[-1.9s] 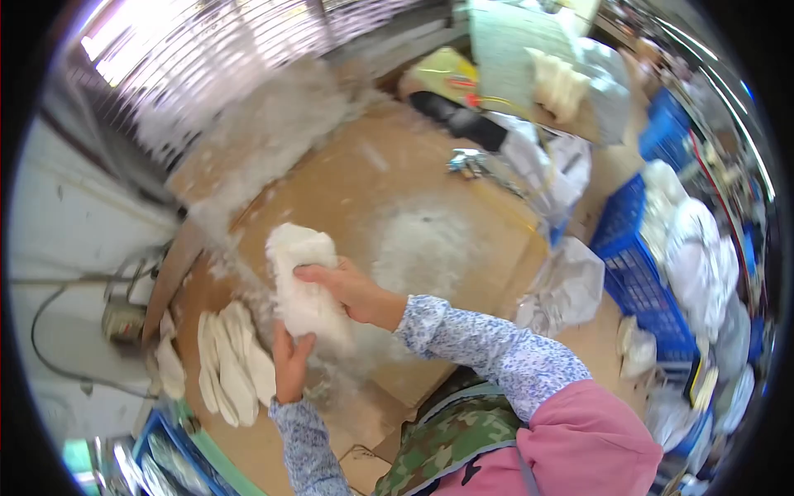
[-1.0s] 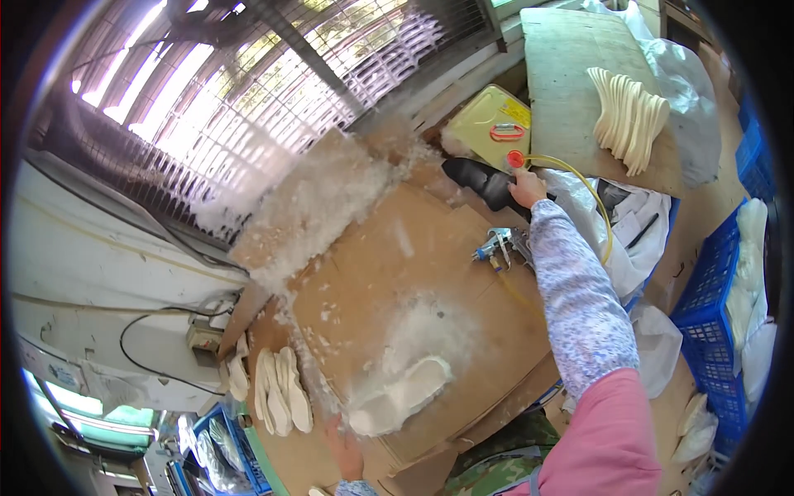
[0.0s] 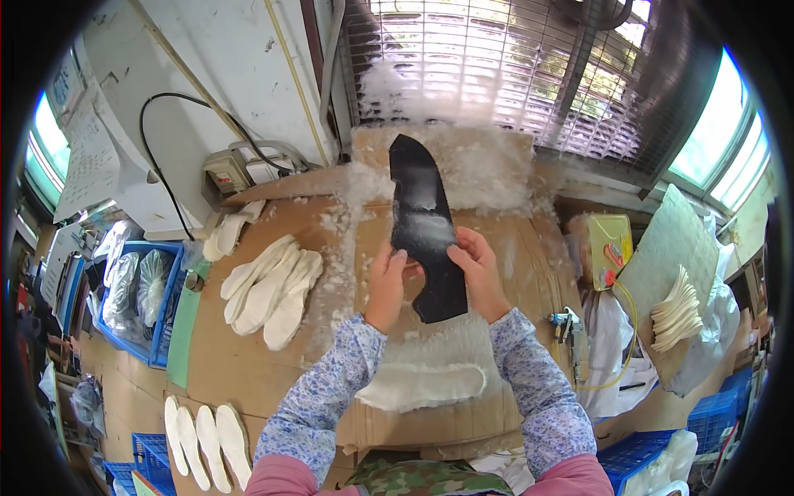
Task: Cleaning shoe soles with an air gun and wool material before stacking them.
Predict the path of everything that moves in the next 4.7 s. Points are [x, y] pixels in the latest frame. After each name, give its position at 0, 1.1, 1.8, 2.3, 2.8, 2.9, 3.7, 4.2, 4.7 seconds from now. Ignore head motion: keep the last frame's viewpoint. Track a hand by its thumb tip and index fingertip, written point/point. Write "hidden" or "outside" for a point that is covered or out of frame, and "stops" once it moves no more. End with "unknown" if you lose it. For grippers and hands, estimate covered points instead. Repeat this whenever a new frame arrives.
black leather shoe piece: [423, 227] [481, 204] [589, 139] [522, 76] [376, 74] [367, 92] [482, 64] [470, 81] [405, 90]
left hand: [403, 250]/[412, 238] [440, 236]/[455, 241] [344, 297]/[343, 290] [272, 370]/[273, 368] [278, 371]/[280, 366] [275, 368]/[278, 363] [305, 359]/[310, 358] [308, 360]/[310, 355] [299, 369]/[300, 364]
right hand: [454, 247]/[457, 231] [458, 241]/[447, 222] [576, 154]/[578, 155] [515, 100]/[524, 91] [394, 100]/[389, 80] [394, 111]/[381, 94] [510, 85]/[498, 69] [509, 94]/[492, 84] [425, 112]/[415, 98]

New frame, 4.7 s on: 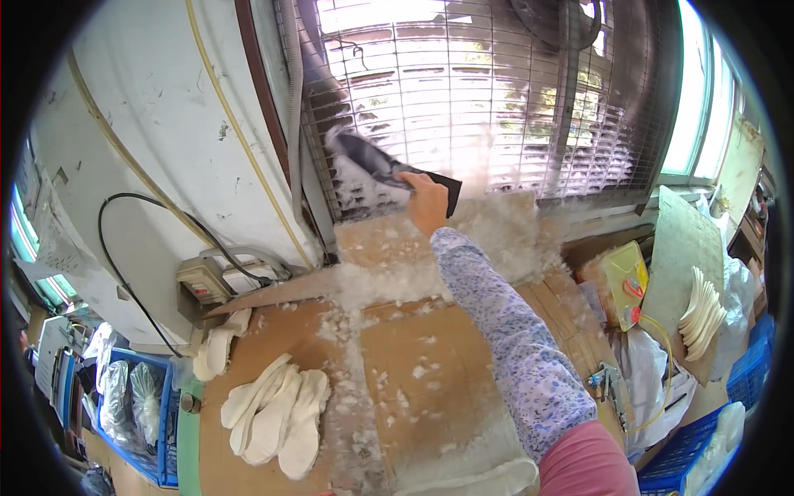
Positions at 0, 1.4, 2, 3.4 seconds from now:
black leather shoe piece: [392, 170] [619, 346] [631, 342] [617, 348]
left hand: outside/[329, 494] outside/[396, 481] outside [344, 491]/[346, 484]
right hand: [414, 189]/[400, 175] [619, 355]/[619, 333] [640, 350]/[640, 342] [459, 183]/[474, 173]

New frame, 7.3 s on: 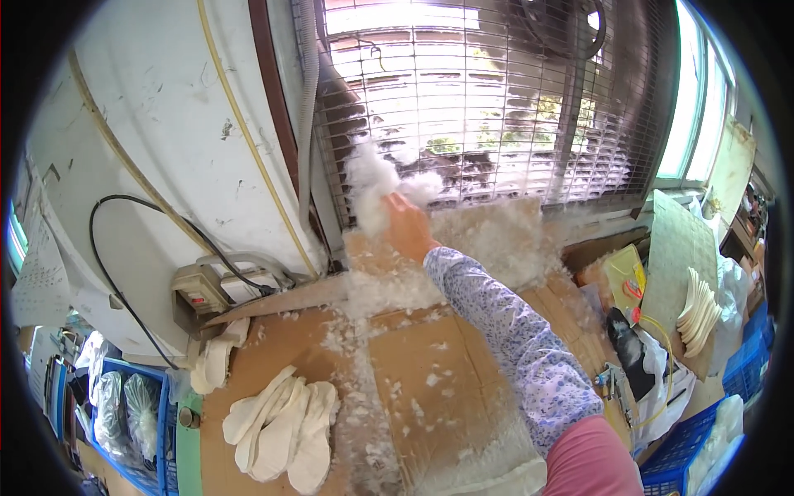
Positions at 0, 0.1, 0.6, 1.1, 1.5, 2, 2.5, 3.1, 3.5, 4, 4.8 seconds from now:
wad of white fluff: [376, 186] [384, 184] [357, 189] [421, 190] [401, 198] [376, 177] [418, 162] [380, 175] [368, 212] [406, 184] [516, 201]
left hand: outside outside outside outside outside outside outside outside outside outside/[343, 495] [329, 475]/[336, 472]
right hand: [394, 216]/[394, 189] [393, 214]/[394, 182] [368, 199]/[358, 184] [425, 194]/[444, 176] [410, 222]/[415, 204] [393, 199]/[400, 179] [441, 161]/[440, 145] [399, 180]/[393, 168] [384, 205]/[375, 193] [419, 189]/[420, 175] [523, 209]/[526, 200]

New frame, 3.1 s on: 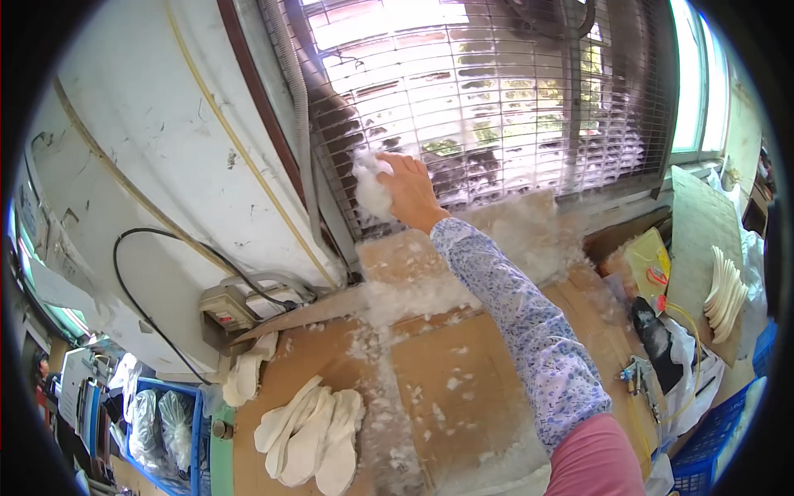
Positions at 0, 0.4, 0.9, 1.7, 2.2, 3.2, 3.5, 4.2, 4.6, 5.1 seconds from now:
wad of white fluff: [373, 187] [366, 225] [400, 193] [517, 196] [502, 194] [561, 176] [567, 192] [521, 174] [460, 138] [407, 137]
left hand: outside outside outside [348, 481]/[356, 478] [355, 468]/[362, 466] [361, 462]/[368, 460] [361, 465]/[368, 463] [376, 474]/[383, 470] [372, 484]/[380, 478] [365, 482]/[373, 476]
right hand: [393, 190]/[385, 178] [381, 216]/[371, 206] [414, 196]/[414, 182] [525, 203]/[528, 193] [505, 198]/[514, 184] [555, 186]/[566, 173] [564, 193]/[570, 186] [524, 181]/[526, 167] [464, 146]/[467, 132] [421, 141]/[418, 126]

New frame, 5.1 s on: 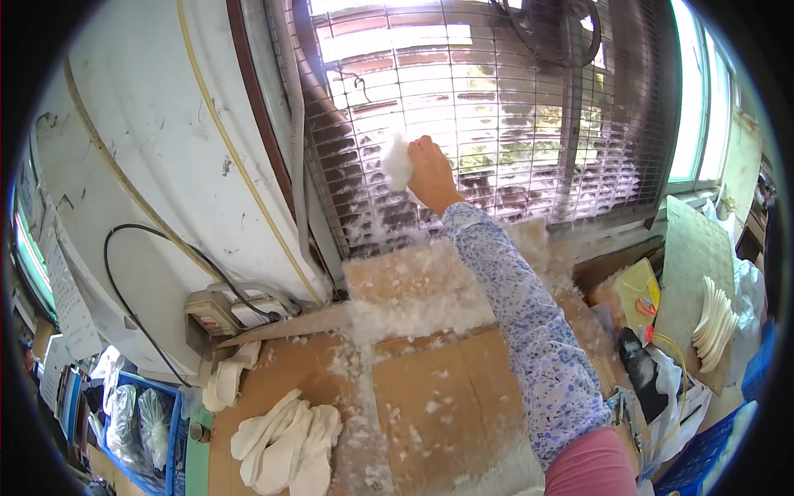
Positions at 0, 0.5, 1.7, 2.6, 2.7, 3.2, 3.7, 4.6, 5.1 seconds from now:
wad of white fluff: [397, 161] [450, 145] [526, 294] [353, 338] [365, 330] [327, 338] [343, 325] [348, 302] hidden
left hand: outside/[345, 493] outside outside [360, 358]/[331, 332] [367, 351]/[339, 328] [343, 356]/[330, 341] [341, 341]/[336, 342] [348, 323]/[352, 316] [347, 315]/[350, 311]
right hand: [410, 166]/[409, 151] [456, 148]/[461, 138] [502, 300]/[531, 275] [376, 352]/[374, 329] [379, 347]/[382, 323] [355, 362]/[357, 347] [382, 277]/[376, 267] [391, 287]/[382, 263] [472, 420]/[469, 394]

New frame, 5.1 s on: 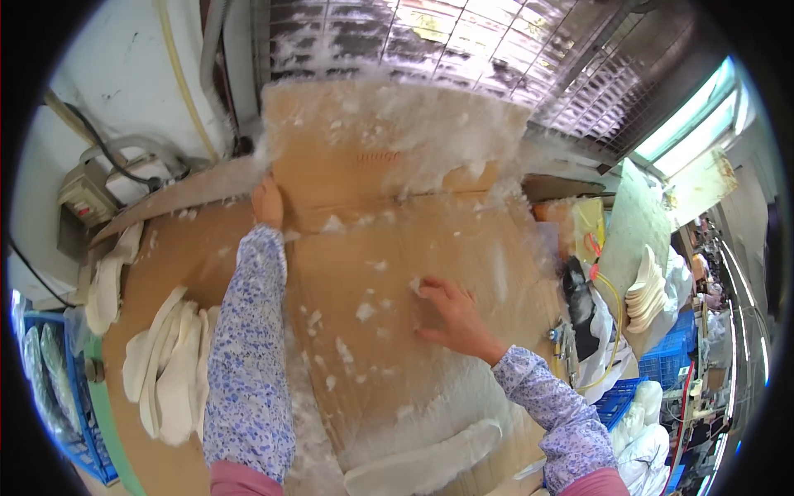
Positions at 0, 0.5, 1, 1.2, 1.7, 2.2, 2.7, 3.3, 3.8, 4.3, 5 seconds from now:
left hand: [268, 169]/[272, 164] [262, 197]/[255, 185] [478, 304]/[500, 254] [439, 310]/[444, 273] [538, 482]/[548, 435] outside [275, 479]/[277, 464] [283, 482]/[284, 465] outside outside outside
right hand: [426, 326]/[426, 292] [419, 267]/[420, 263] [452, 310]/[463, 256] [579, 353]/[592, 338] [567, 408]/[559, 405] [520, 157]/[514, 157] [467, 65]/[487, 76] [496, 82]/[504, 88] [510, 49]/[512, 48] [331, 133]/[326, 114] [297, 150]/[291, 141]

